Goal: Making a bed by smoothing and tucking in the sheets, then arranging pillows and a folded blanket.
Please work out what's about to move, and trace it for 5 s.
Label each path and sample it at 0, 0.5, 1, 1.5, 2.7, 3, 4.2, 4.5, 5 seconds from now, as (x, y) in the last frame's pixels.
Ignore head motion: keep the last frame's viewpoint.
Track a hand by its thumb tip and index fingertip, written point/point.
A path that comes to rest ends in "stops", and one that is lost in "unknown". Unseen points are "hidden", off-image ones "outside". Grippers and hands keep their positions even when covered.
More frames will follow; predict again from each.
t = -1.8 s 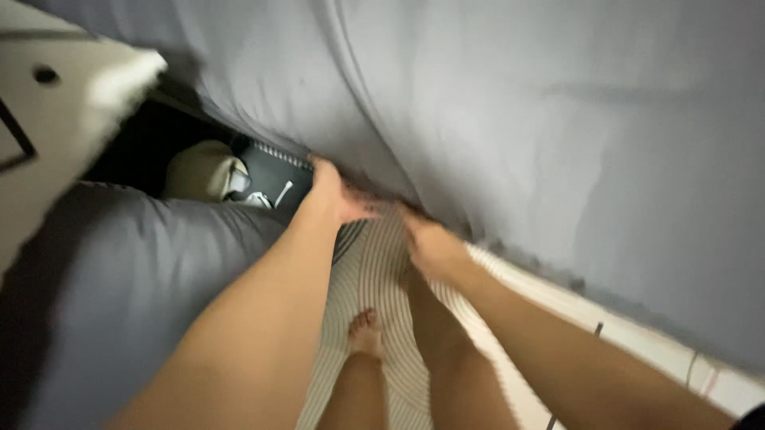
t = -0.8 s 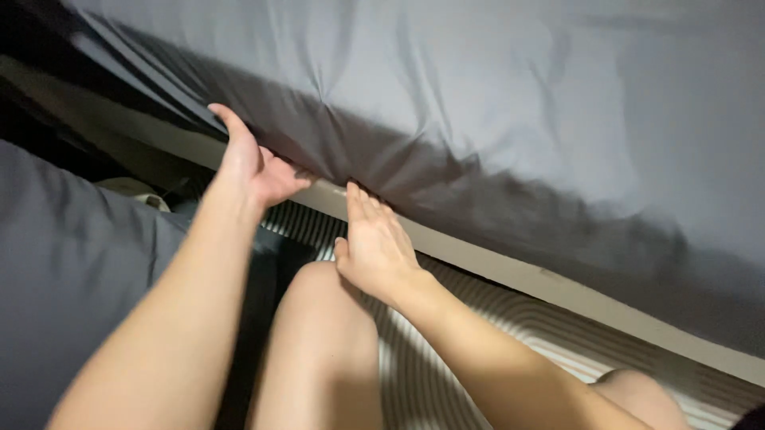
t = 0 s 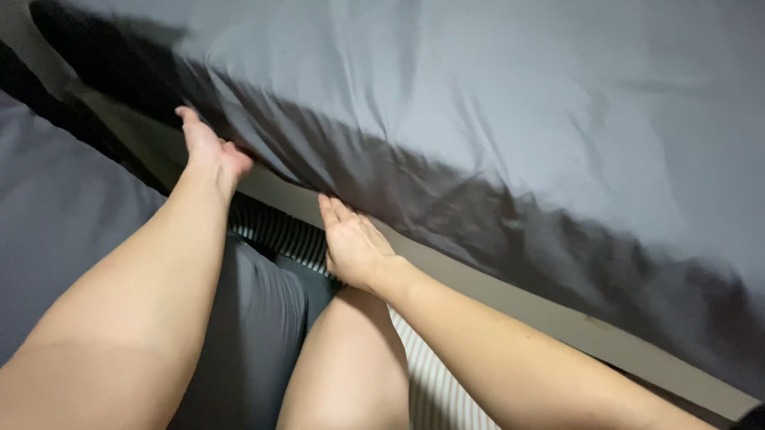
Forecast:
dark gray bed sheet: (466, 107) (471, 116) (478, 127) (516, 133) (712, 280) (715, 294) (733, 282) (716, 281) (697, 274)
left hand: (179, 104)/(232, 111) (168, 75)/(178, 104) (163, 59)/(195, 58) (355, 175)/(356, 180) outside/(675, 429) outside outside outside outside
right hand: (339, 242)/(326, 193) (337, 233)/(322, 186) (338, 260)/(326, 209) (386, 277)/(366, 251) outside outside outside outside outside

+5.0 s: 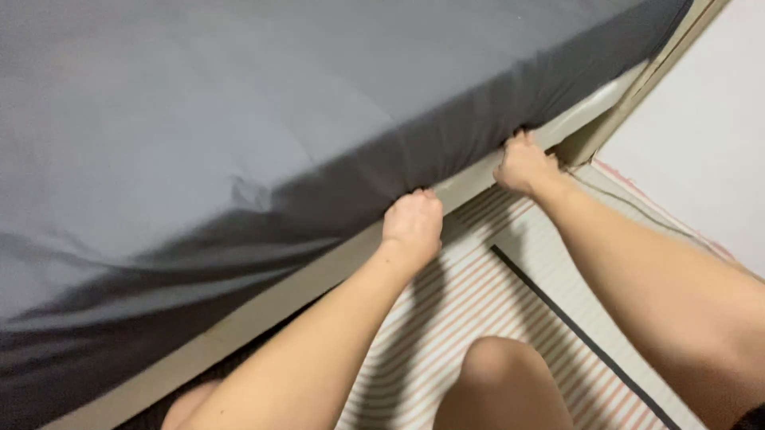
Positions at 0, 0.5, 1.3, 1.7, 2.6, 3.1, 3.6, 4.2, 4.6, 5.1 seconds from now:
dark gray bed sheet: (263, 119) (153, 126) outside (0, 163) (50, 75) outside (54, 18) outside outside outside
left hand: (428, 235)/(425, 210) (196, 339)/(193, 325) outside outside outside outside unknown
right hand: (503, 169)/(511, 142) (492, 194)/(495, 187) (194, 403)/(174, 356) (215, 398)/(191, 349) (435, 18)/outside (9, 147)/(18, 77) (416, 45)/(437, 12) (459, 24)/outside (350, 56)/(354, 14) (556, 11)/outside

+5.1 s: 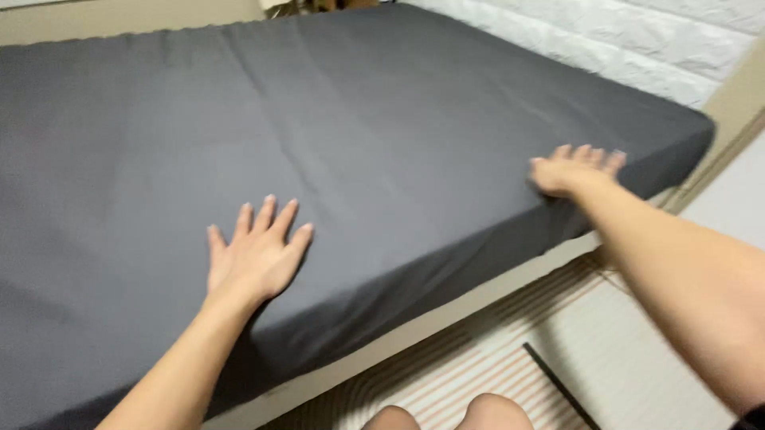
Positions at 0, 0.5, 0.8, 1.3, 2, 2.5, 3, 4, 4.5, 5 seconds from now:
dark gray bed sheet: (299, 155) (383, 127) (429, 106) (489, 118) (517, 101) (533, 90) (530, 88) (475, 111) (386, 103) (255, 108)
left hand: (307, 224)/(289, 194) (318, 238)/(302, 198) (416, 156)/(400, 130) (615, 148)/(591, 132) (663, 140)/(652, 128) (719, 121)/(713, 109) (718, 120)/(710, 112) (363, 165)/(345, 152) (403, 158)/(379, 139) (22, 276)/outside
right hand: (526, 155)/(551, 139) (552, 144)/(563, 127) (593, 127)/(611, 115) (656, 138)/(661, 131) (667, 136)/(681, 148) (741, 127)/(743, 123) (713, 129)/(691, 146) (630, 103)/(633, 92) (437, 109)/(433, 91) (381, 122)/(380, 106)

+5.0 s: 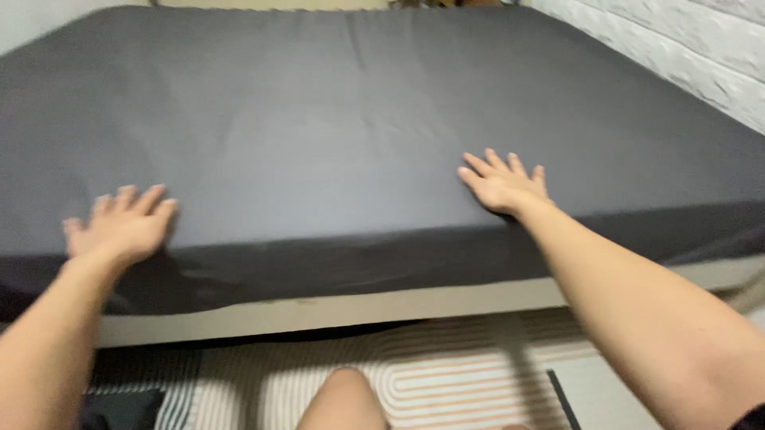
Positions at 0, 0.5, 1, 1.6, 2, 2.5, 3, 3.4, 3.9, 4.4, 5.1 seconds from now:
dark gray bed sheet: (359, 131) (168, 180) (133, 217) (149, 230) (181, 211) (260, 218) (361, 201) (394, 195) (416, 212) (420, 226) (239, 178)
left hand: (173, 208)/(154, 188) (149, 242)/(138, 217) outside outside (78, 216)/(82, 202) (85, 208)/(56, 191) (316, 220)/(312, 193) (314, 213)/(295, 185) (432, 242)/(423, 213) (431, 245)/(423, 215) (214, 428)/(189, 391)
right hand: (462, 173)/(471, 155) (243, 216)/(270, 185) outside (62, 392)/(59, 348) (86, 253)/(84, 226) (539, 230)/(568, 218) (469, 229)/(488, 201) (526, 214)/(543, 195) (523, 234)/(538, 207) (524, 234)/(538, 209) (573, 400)/(572, 365)

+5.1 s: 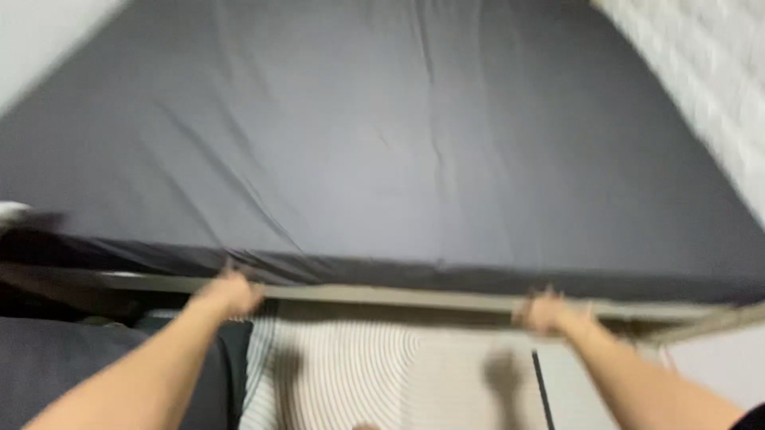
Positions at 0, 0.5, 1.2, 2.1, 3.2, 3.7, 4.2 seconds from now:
folded gray checked blanket: hidden outside outside outside (336, 160) (334, 173) (339, 175)
left hand: (266, 296)/(249, 273) (170, 381)/(169, 352) outside outside (268, 190)/(248, 197) (330, 217)/(292, 173) (289, 230)/(270, 206)
right hand: (513, 320)/(518, 304) (325, 351)/(318, 333) (85, 157)/(145, 223) (111, 26)/(49, 40) (404, 176)/(387, 193) (341, 201)/(355, 150) (354, 212)/(346, 174)

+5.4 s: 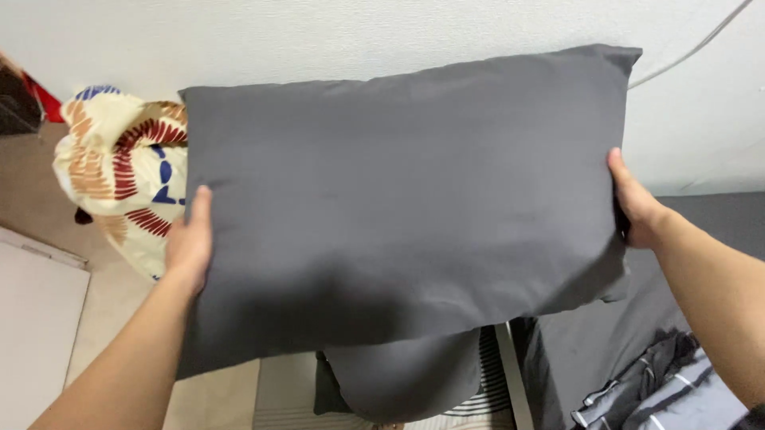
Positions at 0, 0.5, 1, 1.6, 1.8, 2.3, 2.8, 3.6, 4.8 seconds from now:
dark gray pillow: (406, 203) (416, 215) outside outside outside outside outside outside outside
right hand: (606, 147)/(601, 166) outside outside outside outside outside outside outside outside

